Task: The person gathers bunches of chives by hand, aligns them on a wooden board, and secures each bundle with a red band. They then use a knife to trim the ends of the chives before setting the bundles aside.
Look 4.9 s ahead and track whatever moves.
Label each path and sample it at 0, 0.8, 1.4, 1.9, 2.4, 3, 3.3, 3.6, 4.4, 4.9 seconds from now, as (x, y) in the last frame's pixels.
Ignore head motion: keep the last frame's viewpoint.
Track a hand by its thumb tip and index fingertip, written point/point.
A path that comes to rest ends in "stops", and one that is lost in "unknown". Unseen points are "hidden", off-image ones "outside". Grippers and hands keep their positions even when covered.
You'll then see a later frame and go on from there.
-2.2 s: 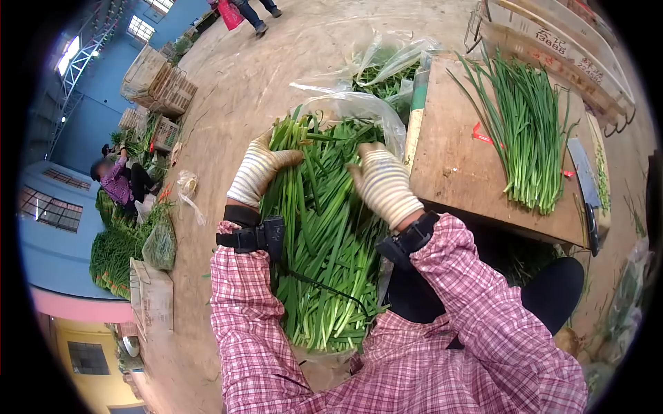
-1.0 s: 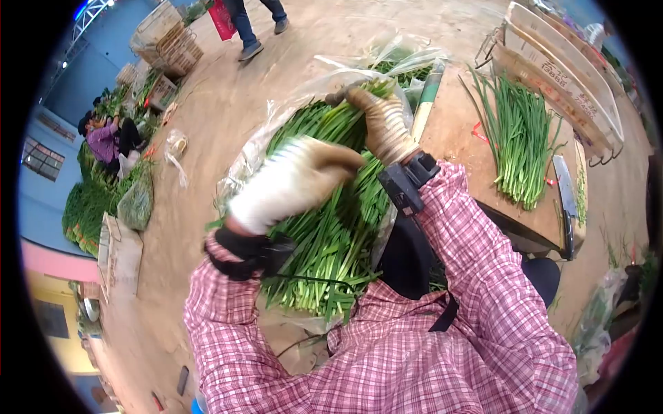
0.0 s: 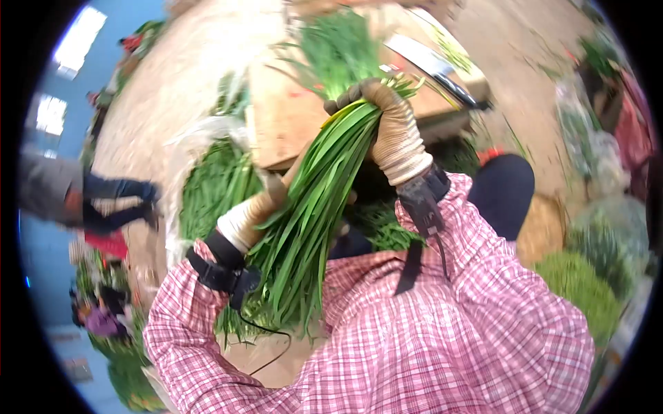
bunch of chives: (316, 197) (340, 194) (324, 204) (324, 203) (311, 198) (318, 203) (321, 198) (306, 202) (316, 210) (309, 214)
left hand: (268, 178)/(331, 156) (340, 222)/(339, 171) (291, 221)/(324, 175) (288, 208)/(326, 184) (295, 220)/(298, 174) (315, 227)/(308, 182) (320, 226)/(310, 181) (304, 240)/(299, 200) (316, 247)/(318, 221) (309, 253)/(310, 226)
right hand: (365, 79)/(351, 86) (425, 151)/(424, 148) (402, 163)/(395, 154) (367, 166)/(361, 158) (407, 165)/(408, 161) (444, 142)/(446, 140) (403, 162)/(408, 162) (410, 148)/(411, 145) (378, 168)/(378, 159) (429, 142)/(430, 135)

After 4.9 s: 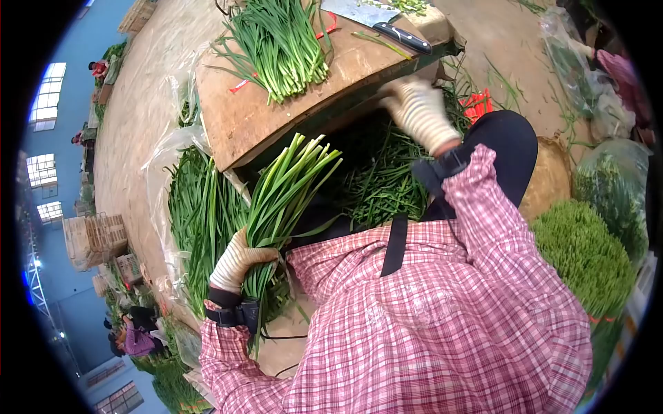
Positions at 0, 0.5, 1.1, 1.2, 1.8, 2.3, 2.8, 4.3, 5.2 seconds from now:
bunch of chives: (271, 212) (277, 213) (280, 211) (282, 208) (268, 203) (291, 200) (294, 205) (297, 211) (323, 174)
left hand: (278, 252)/(277, 222) (277, 252)/(282, 224) (281, 239)/(293, 221) (284, 236)/(295, 219) (266, 235)/(280, 215) (286, 235)/(301, 217) (300, 232)/(300, 211) (299, 245)/(302, 220) (324, 212)/(330, 186)
right hand: (391, 101)/(392, 92) (369, 122)/(369, 106) (337, 144)/(336, 147) (330, 143)/(330, 150) (357, 147)/(352, 113) (322, 127)/(325, 118) (346, 137)/(339, 131) (368, 110)/(362, 109) (413, 100)/(362, 75)

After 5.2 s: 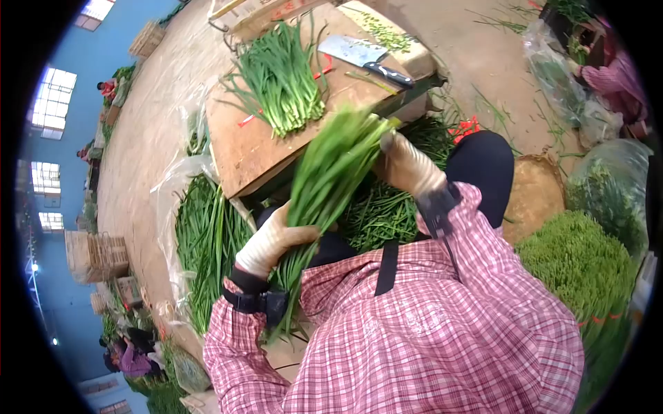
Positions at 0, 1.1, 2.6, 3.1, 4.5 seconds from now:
bunch of chives: (319, 197) (387, 76) (188, 104) (196, 145) (268, 86)
left hand: (320, 229)/(326, 209) (306, 296)/(413, 222) (231, 136)/(214, 121) (226, 148)/(224, 139) (285, 80)/(267, 64)
right hand: (393, 130)/(353, 111) outside (190, 144)/(191, 115) (201, 146)/(221, 120) (268, 112)/(276, 121)

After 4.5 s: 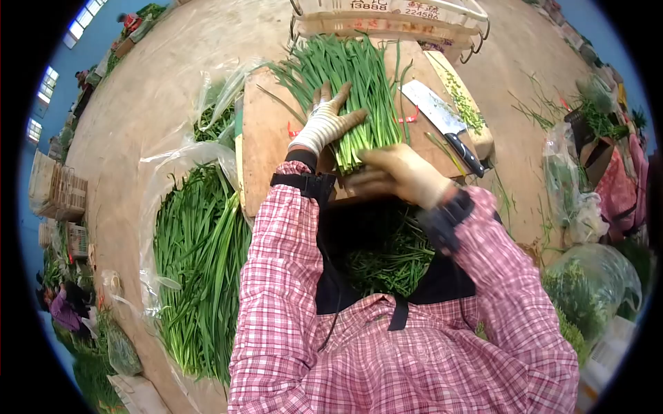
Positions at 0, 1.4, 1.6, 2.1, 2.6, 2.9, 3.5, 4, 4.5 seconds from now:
left hand: (368, 111)/(347, 79) (345, 102)/(342, 85) (341, 98)/(341, 83) (351, 97)/(339, 82) (358, 111)/(346, 83) (364, 111)/(360, 96) (368, 114)/(363, 99) (208, 174)/(204, 172) (212, 232)/(203, 223)
right hand: (363, 152)/(356, 159) (367, 119)/(365, 123) (370, 113)/(365, 118) (357, 114)/(363, 120) (377, 201)/(372, 190) (362, 67)/(357, 63) (385, 54)/(385, 51) (308, 241)/(301, 234) (277, 245)/(274, 244)

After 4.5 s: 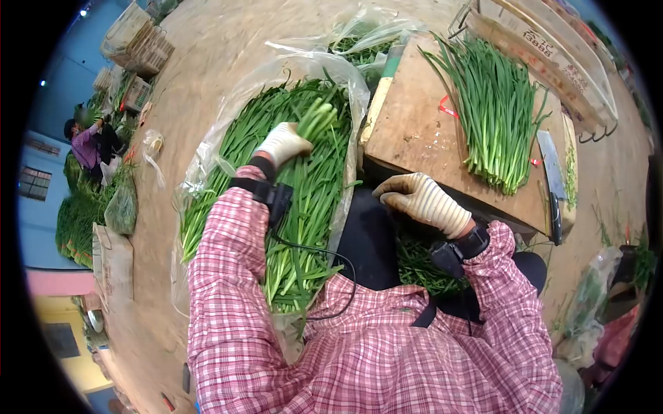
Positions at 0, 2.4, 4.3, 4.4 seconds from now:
small bunch of chives: (309, 129) (245, 83) (371, 11) (373, 7)
left hand: (309, 146)/(303, 133) (266, 185)/(254, 165) (317, 223)/(316, 201) (208, 207)/(222, 184)

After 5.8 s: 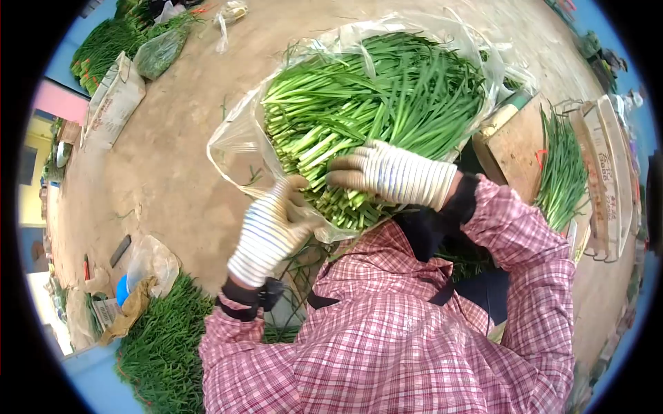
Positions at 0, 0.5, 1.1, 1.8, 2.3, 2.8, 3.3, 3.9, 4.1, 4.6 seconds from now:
bunch of chives: (378, 145) (350, 147) (353, 145) (425, 79) hidden (539, 154) (465, 262) (476, 248) (478, 244) (481, 242)
left hand: (319, 216)/(305, 180) (314, 154)/(294, 131) (327, 130)/(310, 103) (382, 167)/(365, 113) (386, 167)/(369, 116) (575, 48)/(574, 116) (471, 297)/(474, 271) (461, 270)/(471, 250) (461, 267)/(468, 245) (461, 264)/(469, 245)
right hand: (361, 186)/(333, 174) (356, 146)/(337, 112) (345, 128)/(328, 100) (398, 33)/(394, 7) unknown

